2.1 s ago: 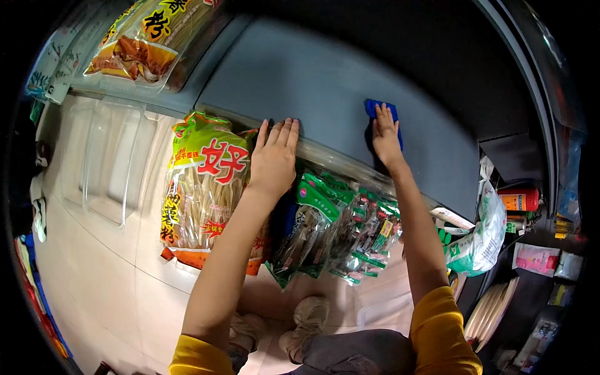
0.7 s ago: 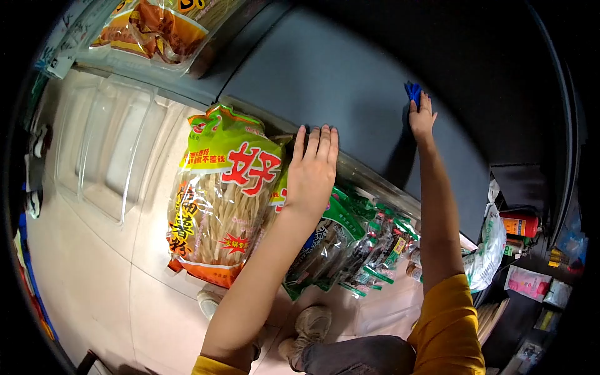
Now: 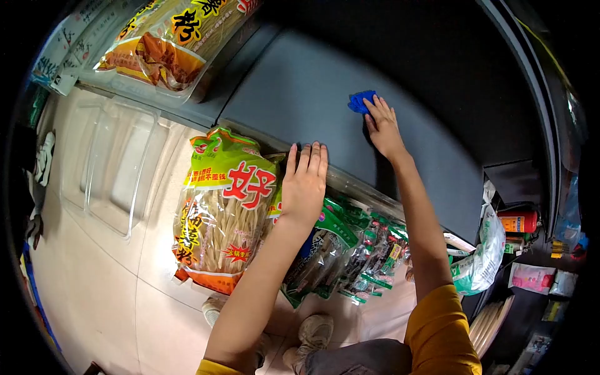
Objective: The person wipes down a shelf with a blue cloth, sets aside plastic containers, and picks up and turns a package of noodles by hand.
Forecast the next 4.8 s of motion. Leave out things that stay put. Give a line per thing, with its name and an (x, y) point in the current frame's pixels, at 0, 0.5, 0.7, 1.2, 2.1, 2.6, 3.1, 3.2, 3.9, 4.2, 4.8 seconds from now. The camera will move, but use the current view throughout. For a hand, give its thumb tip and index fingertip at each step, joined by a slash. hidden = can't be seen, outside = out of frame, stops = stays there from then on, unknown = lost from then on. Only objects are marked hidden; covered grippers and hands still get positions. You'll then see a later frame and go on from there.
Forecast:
blue cloth: (363, 102) (334, 79) (323, 66) (338, 54) (363, 66) (386, 79) (422, 116) (416, 112) (422, 115) (447, 132) (483, 243)
right hand: (370, 116)/(370, 99) (337, 90)/(330, 74) (331, 75)/(323, 61) (347, 61)/(343, 48) (371, 71)/(370, 61) (393, 88)/(392, 75) (427, 113)/(432, 106) (428, 112)/(433, 105) (428, 123)/(429, 112) (453, 131)/(455, 121) (491, 249)/(491, 237)

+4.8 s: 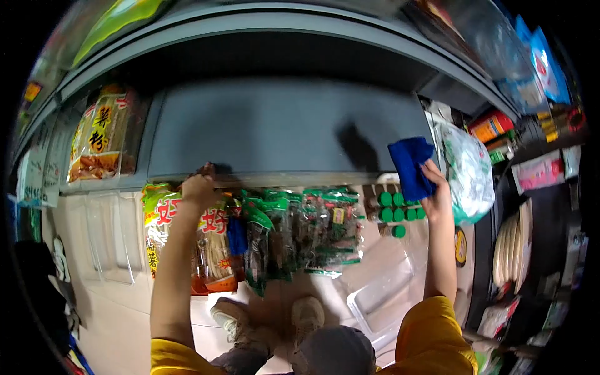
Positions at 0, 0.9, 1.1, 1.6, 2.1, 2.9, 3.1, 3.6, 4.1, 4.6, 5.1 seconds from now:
blue cloth: (412, 167) (370, 252) (373, 262) (376, 269) (324, 146) (318, 167) (351, 168) (347, 135) (306, 151) (358, 142) (337, 130)
left hand: (222, 193)/(209, 168) (277, 205)/(280, 178) unknown
right hand: (424, 169)/(420, 156) (375, 255)/(375, 250) (377, 263)/(380, 260) (376, 273)/(382, 268) (345, 162)/(334, 139) (328, 169)/(317, 166) (360, 168)/(350, 165) (362, 149)/(354, 133) (313, 163)/(306, 154) (367, 158)/(361, 144) (347, 143)/(342, 131)

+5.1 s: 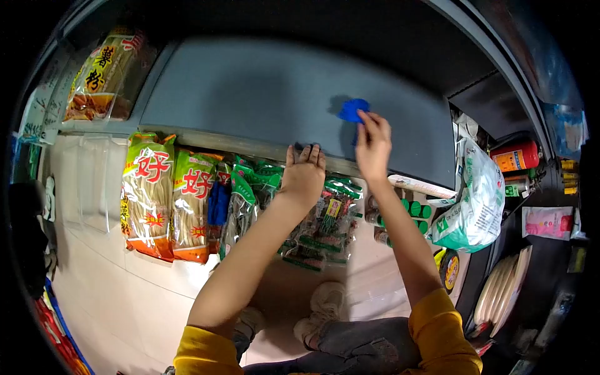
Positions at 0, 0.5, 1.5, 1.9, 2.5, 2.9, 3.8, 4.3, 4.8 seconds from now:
blue cloth: (354, 112) (299, 113) (304, 106) (280, 94) (370, 86) (401, 88) (394, 88) (319, 104) (384, 121)
right hand: (362, 129)/(361, 113) (308, 125)/(299, 113) (304, 112)/(307, 95) (284, 102)/(279, 88) (379, 92)/(381, 83) (404, 80)/(403, 74) (400, 82)/(400, 76) (325, 115)/(319, 100) (391, 137)/(386, 119)

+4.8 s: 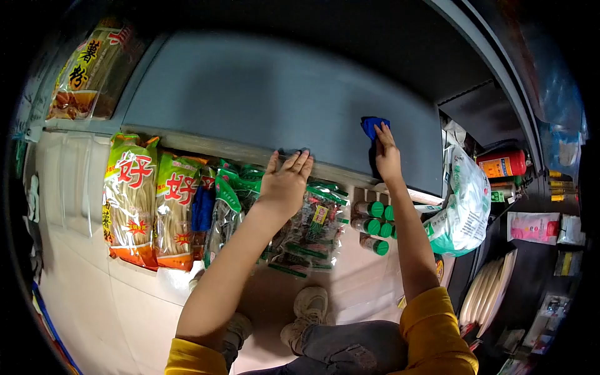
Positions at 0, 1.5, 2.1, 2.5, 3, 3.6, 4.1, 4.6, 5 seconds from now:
blue cloth: (374, 128) (278, 73) (362, 79) (338, 65) (265, 55) (333, 55) (378, 75) (397, 109) (451, 180)
left hand: (294, 186)/(309, 158) (304, 186)/(307, 158) (304, 185)/(308, 156) (306, 186)/(307, 156) (309, 188)/(306, 157) (305, 185)/(306, 155) (310, 187)/(309, 158) (301, 182)/(311, 157) (301, 180)/(308, 155)
right hand: (381, 144)/(377, 126) (284, 79)/(276, 67) (368, 87)/(365, 76) (346, 62)/(345, 52) (276, 53)/(266, 46) (339, 57)/(337, 48) (383, 80)/(384, 71) (405, 110)/(396, 105) (465, 184)/(460, 177)

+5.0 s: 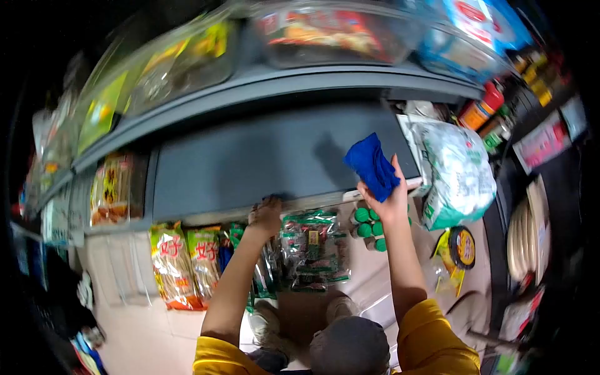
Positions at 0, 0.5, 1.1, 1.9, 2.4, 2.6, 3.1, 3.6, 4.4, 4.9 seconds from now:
blue cloth: (372, 166) (413, 284) (397, 348) (386, 347) (399, 336) (404, 331) (420, 316) (300, 169) (355, 179) (373, 172)
large clear plastic container: (384, 305) (384, 305) (384, 305) (403, 307) (414, 306) (418, 309) (408, 291) (435, 266) stops
left hand: (279, 217)/(279, 198) (339, 191)/(340, 181) (368, 282)/(366, 278) (358, 319)/(367, 312) (369, 328)/(381, 310) (371, 330)/(382, 313) (385, 290)/(384, 290) (310, 211)/(309, 192) (316, 214)/(315, 192) (319, 216)/(316, 194)
right hand: (390, 162)/(378, 159) (414, 288)/(420, 277) (405, 329)/(408, 339) (366, 347)/(370, 344) (374, 347)/(379, 346) (375, 348)/(382, 346) (432, 310)/(425, 305) (313, 181)/(304, 172) (369, 189)/(363, 187) (381, 180)/(376, 168)

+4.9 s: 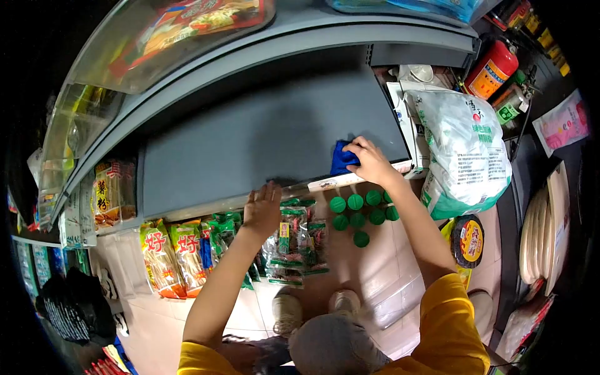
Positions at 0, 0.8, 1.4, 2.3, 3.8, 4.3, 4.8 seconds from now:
blue cloth: (343, 157) (296, 159) (327, 144) (407, 138) (409, 143) (424, 221) (427, 248)
left hand: (279, 211)/(275, 186) (304, 206)/(304, 184) (304, 203)/(305, 179) (305, 204)/(305, 182) (303, 203)/(303, 181) (326, 227)/(328, 207) (355, 256)/(360, 243)
right hand: (354, 166)/(347, 152) (307, 169)/(299, 155) (335, 154)/(330, 139) (411, 148)/(416, 131) (410, 152)/(404, 146) (431, 224)/(434, 210) (439, 243)/(443, 238)

